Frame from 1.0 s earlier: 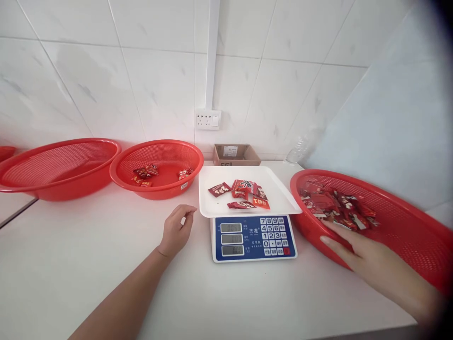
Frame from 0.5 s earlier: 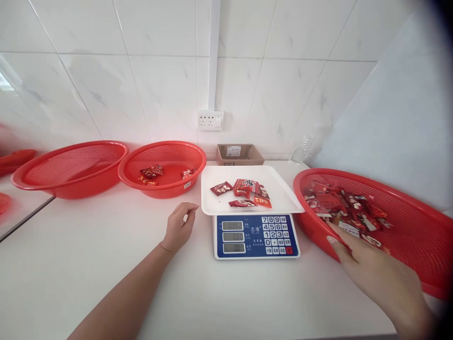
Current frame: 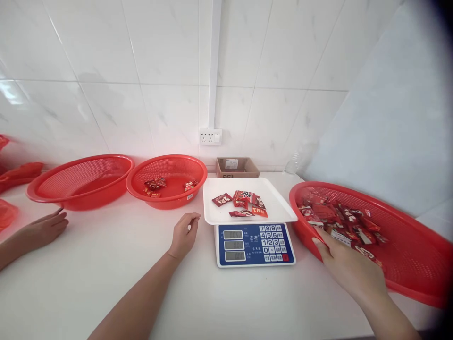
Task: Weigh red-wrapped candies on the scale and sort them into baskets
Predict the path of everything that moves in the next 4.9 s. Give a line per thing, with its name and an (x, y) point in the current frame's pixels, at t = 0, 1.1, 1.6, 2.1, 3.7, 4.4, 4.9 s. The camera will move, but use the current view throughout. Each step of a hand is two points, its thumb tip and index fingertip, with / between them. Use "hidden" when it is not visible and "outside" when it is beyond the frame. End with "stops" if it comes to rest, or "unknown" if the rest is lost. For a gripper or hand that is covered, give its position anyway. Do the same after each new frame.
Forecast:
red basket full of candies: (368, 240) (363, 209) (354, 206) (349, 206) (367, 207) stops
handful of red candy packets: (237, 199) (237, 199) (237, 199) (237, 199) (237, 199) (243, 182) (184, 189)
left hand: (196, 219)/(200, 218) (235, 215)/(231, 201) (226, 217)/(227, 205) (233, 217)/(234, 214) (215, 197)/(208, 186) (248, 189)/(242, 187) (189, 181)/(185, 179)

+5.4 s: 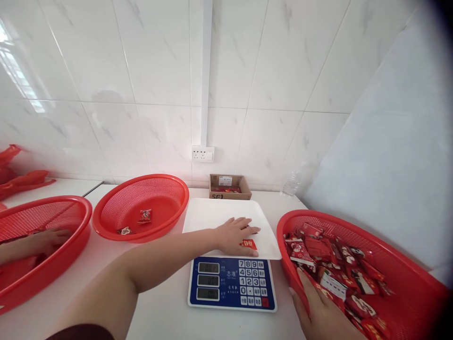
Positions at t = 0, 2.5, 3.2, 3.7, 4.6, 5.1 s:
bunch of red and orange candies: (247, 242) (145, 223) stops
white and green packet: (333, 285) (328, 262) (238, 222) stops
small red and gold candy: hidden hidden hidden hidden (244, 226) (211, 232)
dark red flat packet: hidden hidden hidden hidden (255, 233) (245, 235)
left hand: (260, 256)/(260, 230) (174, 259)/(177, 253) (173, 254)/(177, 251) (176, 259)/(178, 252) (174, 253)/(179, 250) (174, 253)/(178, 250)
right hand: (296, 288)/(298, 270) (332, 270)/(329, 262) (297, 226)/(293, 217) (344, 322)/(332, 278) (246, 236)/(245, 228) (251, 231)/(245, 214)

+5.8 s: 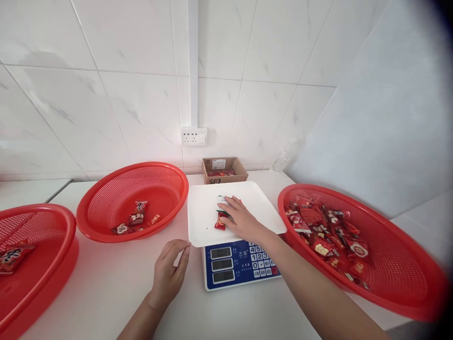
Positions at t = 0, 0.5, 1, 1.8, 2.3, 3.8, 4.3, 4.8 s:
small orange-red candy: (248, 208) (239, 204) stops
red packet with white label: hidden hidden hidden (331, 232) (252, 217) (234, 224) stops
left hand: (186, 250)/(191, 247) (185, 249)/(190, 246) (187, 249)/(191, 246) (186, 247)/(187, 243) (184, 247)/(185, 241) (184, 244)/(184, 239) (183, 246)/(186, 242) (183, 247)/(186, 243)
right hand: (220, 219)/(218, 206) (311, 227)/(310, 222) (336, 273)/(316, 248) (341, 231)/(344, 232) (261, 215)/(256, 207) unknown

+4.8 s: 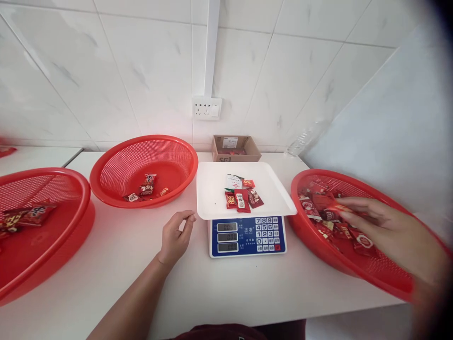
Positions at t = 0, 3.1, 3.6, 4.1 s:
small red candy: (335, 208) (248, 197) stops
left hand: (191, 218)/(194, 214) (163, 180)/(163, 177) (162, 195)/(159, 196) (204, 171)/(202, 166)

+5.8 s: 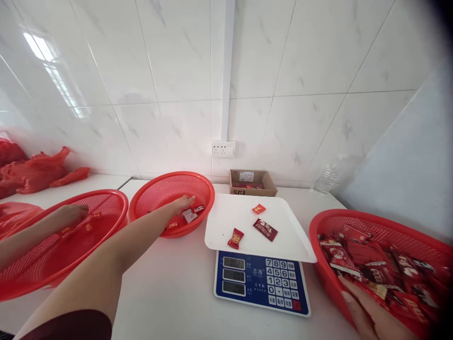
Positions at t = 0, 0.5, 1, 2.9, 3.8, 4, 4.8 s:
white and green packet: (189, 215) (195, 209) stops
left hand: (200, 193)/(194, 200) (198, 189)/(194, 193) (260, 257)/(263, 220) (201, 178)/(202, 180) (199, 246)/(203, 246) (201, 247)/(204, 247) (204, 249)/(208, 248)

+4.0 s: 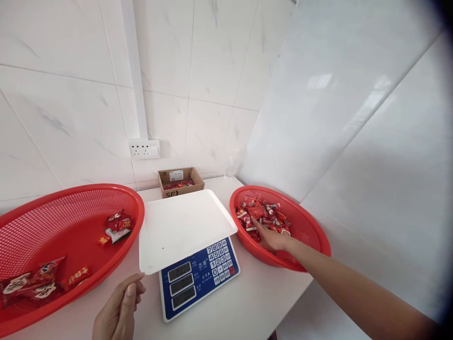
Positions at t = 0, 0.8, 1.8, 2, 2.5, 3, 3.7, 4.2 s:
long yellow snack packet: hidden (260, 236) (235, 192) (213, 205) (177, 215) stops
small orange-red candy: hidden hidden (244, 210) (217, 215) (197, 230) (184, 233) stops
red square candy packet: hidden hidden hidden hidden (211, 214) (200, 223) stops
right hand: (256, 246)/(251, 216) (262, 250)/(258, 233) (244, 199)/(245, 199) (220, 204)/(223, 202) (205, 219)/(203, 219) (194, 224)/(191, 205) (224, 203)/(221, 195) unknown

